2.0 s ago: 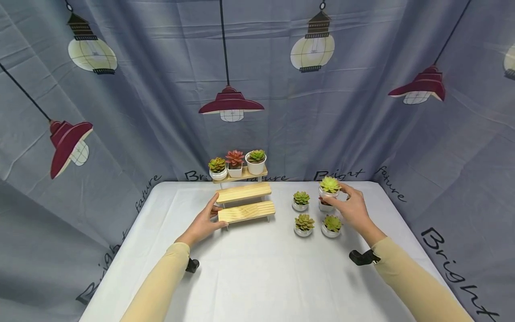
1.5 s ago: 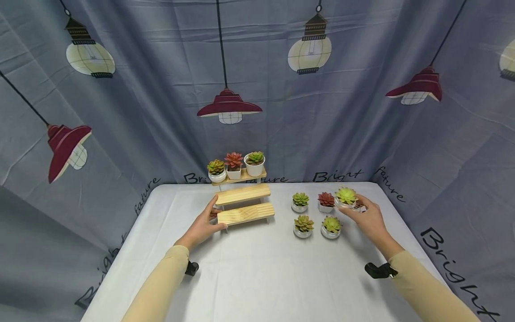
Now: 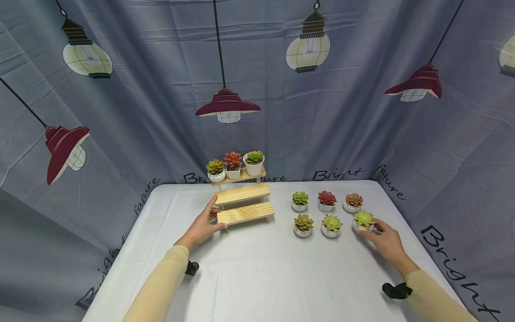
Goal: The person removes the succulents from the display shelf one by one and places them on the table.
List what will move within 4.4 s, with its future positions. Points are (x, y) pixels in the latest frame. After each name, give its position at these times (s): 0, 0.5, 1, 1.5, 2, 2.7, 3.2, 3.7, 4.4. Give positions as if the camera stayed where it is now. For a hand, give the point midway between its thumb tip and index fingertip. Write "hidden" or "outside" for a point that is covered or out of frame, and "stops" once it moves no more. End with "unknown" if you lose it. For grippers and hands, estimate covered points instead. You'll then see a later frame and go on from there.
right hand: (373, 226) (371, 227) (371, 228) (371, 229) (372, 229) (385, 231) (388, 207) (352, 189) (303, 177)

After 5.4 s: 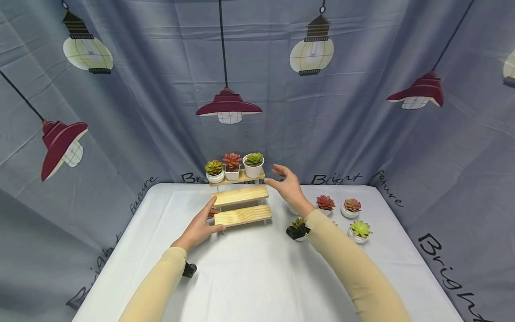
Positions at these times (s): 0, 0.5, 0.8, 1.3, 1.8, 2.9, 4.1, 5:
green succulent in large round white pot: (253, 165) (253, 165) (253, 165) (253, 164) (253, 164) (254, 164) (258, 160) (269, 170)
right hand: (274, 172) (269, 170) (268, 170) (264, 168) (261, 168) (259, 168) (264, 165) (274, 175)

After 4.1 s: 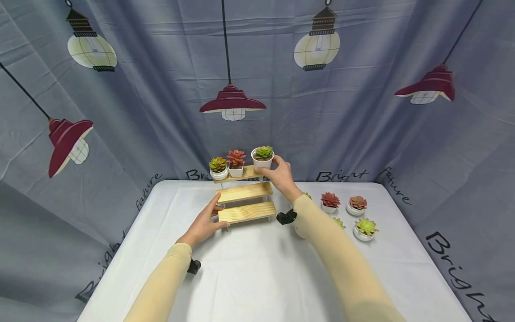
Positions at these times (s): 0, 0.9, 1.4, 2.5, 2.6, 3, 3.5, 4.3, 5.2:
green succulent in large round white pot: (262, 157) (273, 168) (281, 186) (295, 226) (296, 229) (300, 244) (305, 250) (311, 253) (311, 255)
right hand: (268, 162) (278, 173) (285, 190) (301, 233) (302, 236) (305, 251) (311, 255) (315, 259) (315, 260)

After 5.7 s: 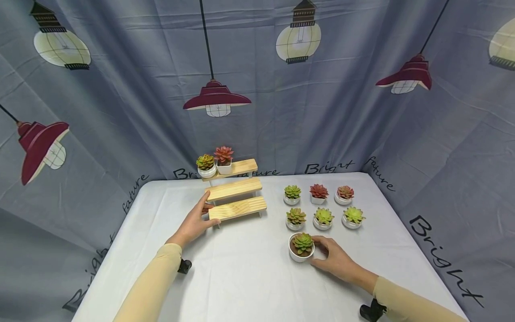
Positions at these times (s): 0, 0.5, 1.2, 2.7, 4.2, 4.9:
right hand: (315, 249) (327, 231) (311, 202) (260, 169) (237, 165) (233, 164)

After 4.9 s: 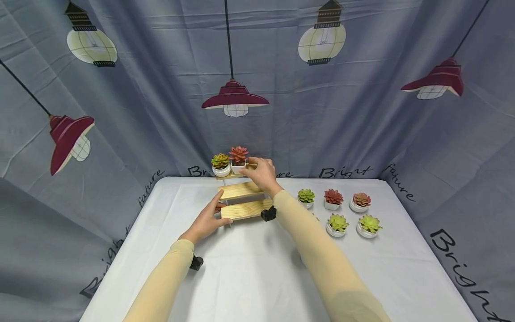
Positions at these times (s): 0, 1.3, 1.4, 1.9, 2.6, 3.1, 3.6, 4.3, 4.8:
red succulent in square white pot: (238, 160) (239, 160) (239, 160) (245, 158) (262, 156) (270, 160) (282, 166) (306, 182) (326, 196)
right hand: (248, 164) (248, 163) (248, 163) (254, 160) (270, 160) (280, 164) (290, 170) (316, 186) (335, 200)

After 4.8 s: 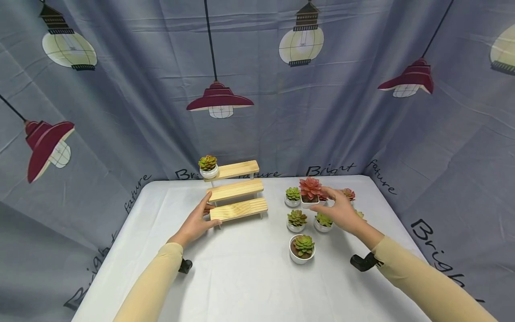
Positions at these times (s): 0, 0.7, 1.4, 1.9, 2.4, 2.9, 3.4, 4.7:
red succulent in square white pot: (311, 192) (327, 215) (332, 233) (334, 243) stops
right hand: (320, 196) (338, 218) (342, 237) (344, 248) (342, 252) (343, 251) (344, 251) (348, 204)

